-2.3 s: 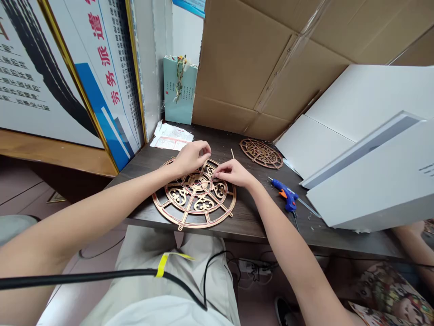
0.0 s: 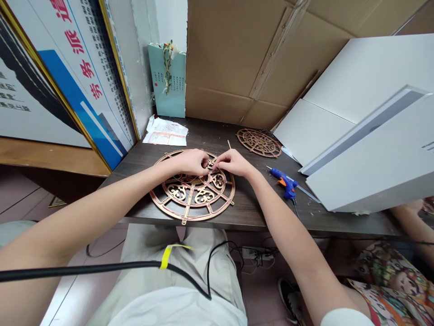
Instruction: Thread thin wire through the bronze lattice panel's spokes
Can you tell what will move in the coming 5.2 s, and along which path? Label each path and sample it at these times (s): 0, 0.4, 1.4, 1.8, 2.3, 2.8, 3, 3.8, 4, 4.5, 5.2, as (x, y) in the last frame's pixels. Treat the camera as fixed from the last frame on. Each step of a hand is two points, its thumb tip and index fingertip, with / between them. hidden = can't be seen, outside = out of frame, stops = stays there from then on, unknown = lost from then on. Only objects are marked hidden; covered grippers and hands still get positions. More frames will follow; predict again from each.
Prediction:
left hand: (209, 172)/(203, 169) (207, 172)/(203, 169) (211, 157)/(211, 156) (209, 154)/(210, 156) (207, 155)/(208, 156) (207, 155)/(209, 155) (209, 155)/(209, 154) (206, 148)/(205, 150) (206, 145)/(205, 148) (201, 141)/(201, 143) (202, 142)/(192, 150)
right hand: (218, 167)/(213, 171) (223, 160)/(221, 162) (219, 155)/(213, 156) (219, 156)/(212, 155) (219, 154)/(212, 154) (219, 154)/(213, 154) (219, 154)/(212, 154) (215, 150)/(209, 148) (216, 146)/(210, 147) (216, 145)/(216, 148) (213, 148)/(217, 154)

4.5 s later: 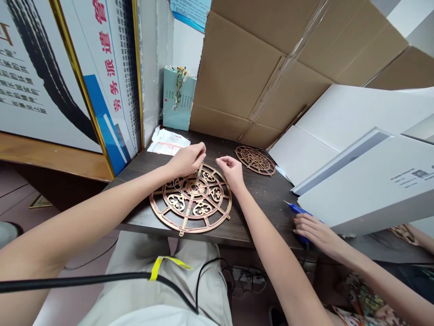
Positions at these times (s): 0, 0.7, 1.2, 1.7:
left hand: (204, 155)/(204, 157) (205, 156)/(195, 162) (194, 157)/(196, 156) (154, 248)/(158, 233)
right hand: (217, 160)/(217, 163) (214, 163)/(217, 169) (220, 167)/(222, 173) (223, 170)/(223, 175)

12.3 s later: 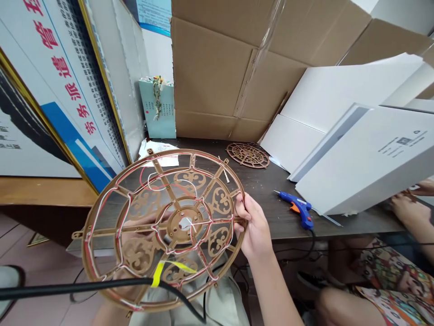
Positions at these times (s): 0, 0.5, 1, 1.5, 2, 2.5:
large round bronze lattice panel with thin wire: (173, 226) (186, 217) (205, 211) (206, 211) (210, 208) (208, 208)
right hand: (246, 194)/(236, 200) (255, 192)/(247, 197) (269, 200)/(257, 205) (267, 202)/(255, 208) (270, 200)/(258, 203) (271, 199)/(258, 204)

